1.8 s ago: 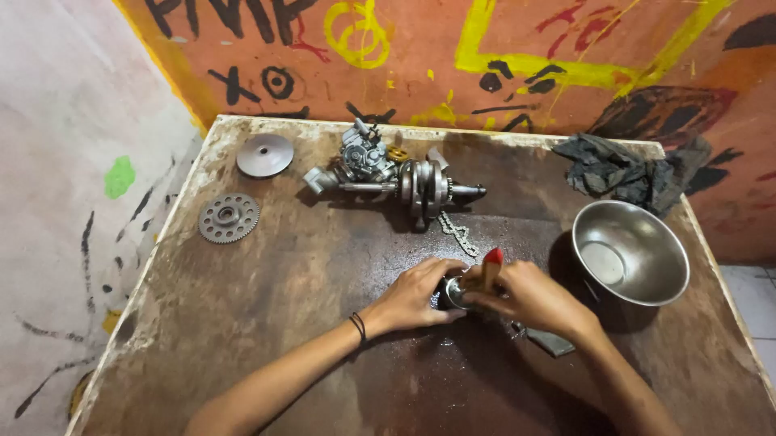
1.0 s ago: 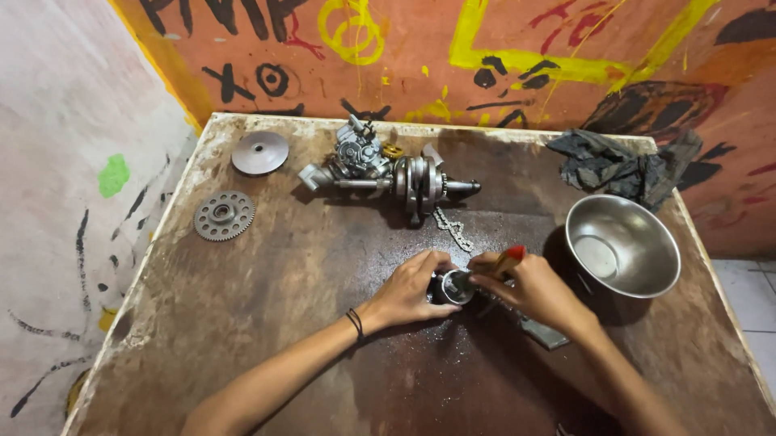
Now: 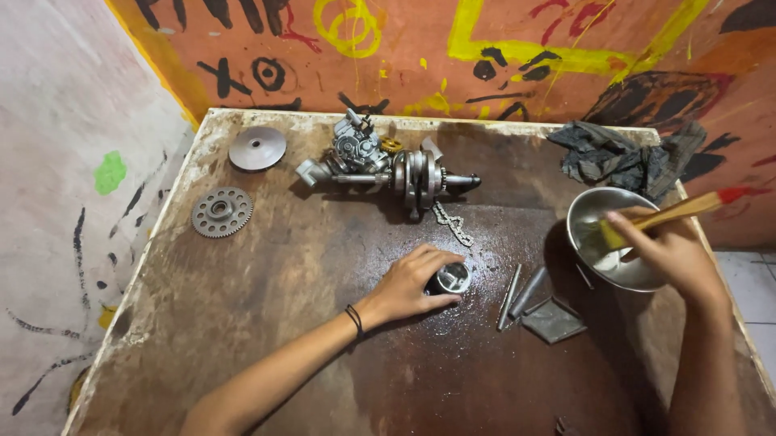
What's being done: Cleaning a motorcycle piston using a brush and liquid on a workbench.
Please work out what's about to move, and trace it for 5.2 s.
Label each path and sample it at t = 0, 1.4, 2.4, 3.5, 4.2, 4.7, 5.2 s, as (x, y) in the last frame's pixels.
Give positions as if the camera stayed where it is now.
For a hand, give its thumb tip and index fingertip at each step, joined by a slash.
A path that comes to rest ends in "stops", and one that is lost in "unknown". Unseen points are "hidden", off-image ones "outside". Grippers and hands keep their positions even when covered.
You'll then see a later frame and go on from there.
wooden paintbrush with red tip: (655, 218) (633, 224) (583, 261) (491, 279) (494, 279) (485, 284) (486, 283)
left hand: (458, 304)/(462, 262) (458, 303)/(461, 263) (460, 304)/(462, 247) (456, 304)/(443, 260) stops
right hand: (615, 227)/(619, 217) (633, 228)/(638, 218) (578, 276)/(604, 257) (485, 290)/(481, 262) (483, 295)/(478, 275) (476, 297)/(472, 276) (477, 300)/(472, 282)

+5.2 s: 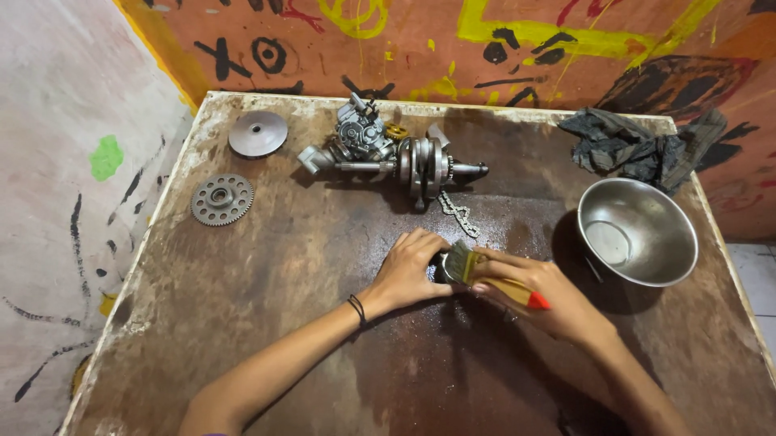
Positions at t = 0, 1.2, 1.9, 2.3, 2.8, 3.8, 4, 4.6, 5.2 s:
silver motorcycle piston: (445, 266) (443, 267) (440, 269) (448, 267) (441, 267) (451, 263) (454, 264) (456, 272) (461, 275)
wooden paintbrush with red tip: (491, 276) (502, 275) (496, 279) (513, 278) (501, 273) (508, 276) (508, 278) (502, 282) (509, 262)
left hand: (458, 290)/(448, 253) (456, 295)/(451, 250) (462, 297)/(456, 256) (462, 297)/(447, 258) (453, 286)/(448, 250) (450, 280)/(460, 245) (453, 281)/(461, 246) (449, 283)/(468, 256) (461, 296)/(471, 262)
right hand: (481, 293)/(477, 275) (484, 285)/(475, 267) (479, 290)/(461, 261) (498, 284)/(483, 254) (484, 282)/(471, 251) (488, 279)/(475, 253) (492, 284)/(476, 258) (485, 285)/(477, 268) (497, 272)/(496, 265)

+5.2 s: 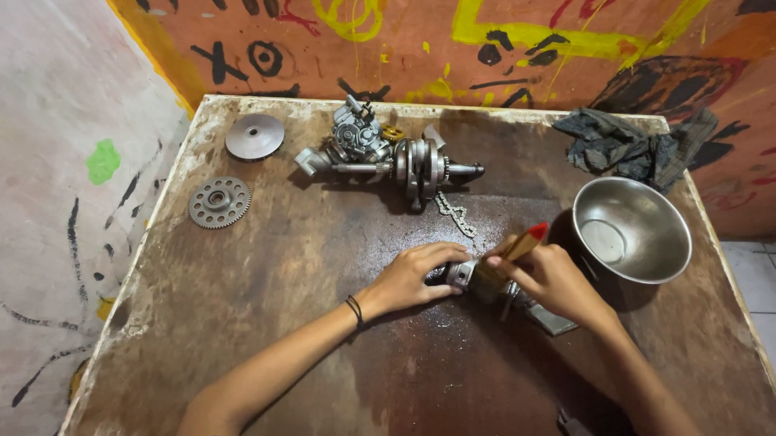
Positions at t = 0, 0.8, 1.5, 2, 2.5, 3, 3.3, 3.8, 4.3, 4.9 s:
wooden paintbrush with red tip: (506, 260) (508, 265) (507, 253) (519, 257) (512, 250) (512, 264) (506, 254) (515, 251) (520, 251) (521, 254)
left hand: (459, 295)/(469, 261) (456, 290)/(460, 252) (461, 289)/(453, 256) (456, 290)/(461, 255) (458, 295)/(464, 249) (456, 295)/(468, 259) (455, 292)/(460, 254) stops
right hand: (494, 270)/(493, 263) (495, 273)/(497, 269) (495, 258)/(492, 253) (510, 254)/(503, 253) (501, 253)/(500, 249) (497, 270)/(500, 267) (495, 263)/(493, 263) (500, 260)/(497, 256) (507, 255)/(505, 256) (513, 260)/(509, 259)

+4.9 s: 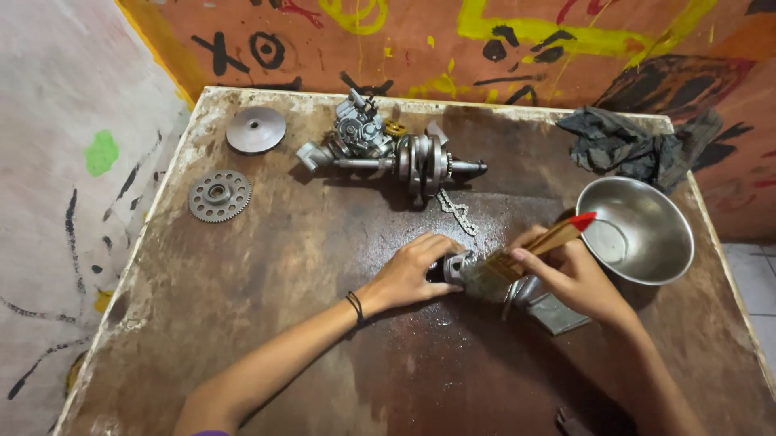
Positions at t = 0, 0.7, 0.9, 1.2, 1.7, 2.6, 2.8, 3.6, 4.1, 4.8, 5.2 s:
wooden paintbrush with red tip: (524, 252) (520, 248) (524, 240) (510, 254) (518, 249) (516, 254) (523, 251) (538, 238) stops
left hand: (458, 290)/(462, 253) (458, 286)/(461, 247) (458, 287)/(459, 248) (455, 288)/(466, 256) (457, 290)/(465, 255) (458, 277)/(452, 237) (461, 280)/(451, 236) (458, 282)/(451, 238) (463, 291)/(463, 246) (465, 291)/(461, 259) (462, 290)/(458, 236)
right hand: (516, 258)/(511, 258) (509, 251)/(506, 250) (515, 240)/(510, 240) (499, 258)/(496, 255) (508, 252)/(502, 251) (503, 256)/(500, 255) (514, 256)/(509, 255) (537, 235)/(529, 235) (527, 245)/(520, 244) stops

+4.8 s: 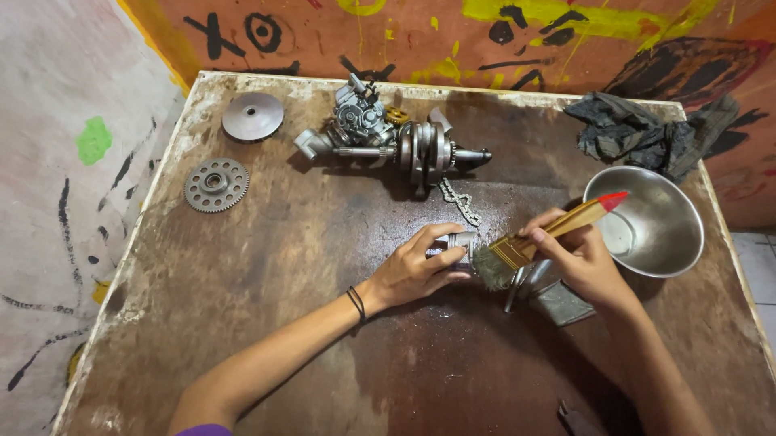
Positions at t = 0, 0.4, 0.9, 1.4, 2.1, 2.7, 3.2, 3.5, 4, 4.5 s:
wooden paintbrush with red tip: (543, 235) (542, 233) (541, 229) (543, 234) (542, 232) (536, 230) (538, 234) (541, 240) (518, 244) (524, 240)
left hand: (468, 283)/(463, 251) (464, 282)/(461, 228) (466, 283)/(473, 233) (465, 285)/(472, 234) (464, 284)/(472, 236) (465, 285)/(473, 238) (465, 284)/(471, 237) (467, 286)/(474, 239) (467, 271)/(464, 232) (463, 285)/(462, 248)
right hand: (534, 234)/(528, 233) (536, 234)/(528, 231) (527, 231)/(520, 231) (530, 231)/(524, 231) (531, 230)/(522, 231) (522, 232)/(516, 230) (518, 236)/(514, 234) (517, 248)/(515, 244) (499, 251)/(496, 247) (510, 243)/(505, 242)

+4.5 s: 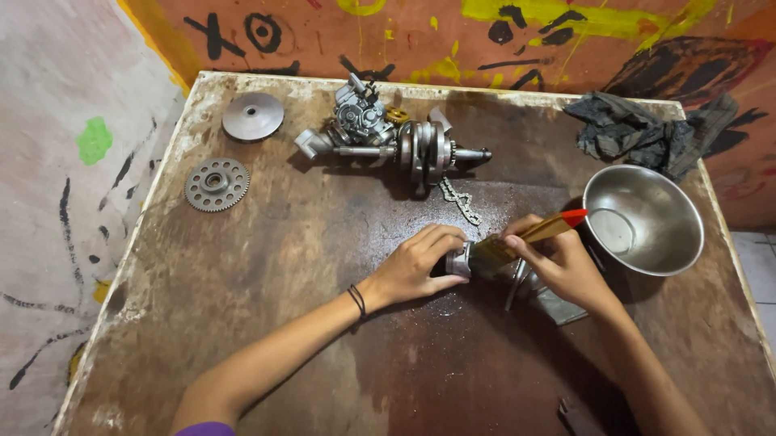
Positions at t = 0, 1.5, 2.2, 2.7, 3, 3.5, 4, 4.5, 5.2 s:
wooden paintbrush with red tip: (524, 239) (510, 256) (511, 255) (534, 236) (525, 240) (518, 244) (518, 243) (508, 257) (519, 244)
right hand: (510, 242)/(505, 241) (498, 263)/(496, 260) (496, 263)/(496, 259) (520, 240)/(515, 240) (512, 246)/(507, 245) (505, 247)/(503, 245) (501, 251)/(499, 242) (496, 260)/(496, 256) (503, 251)/(502, 247)

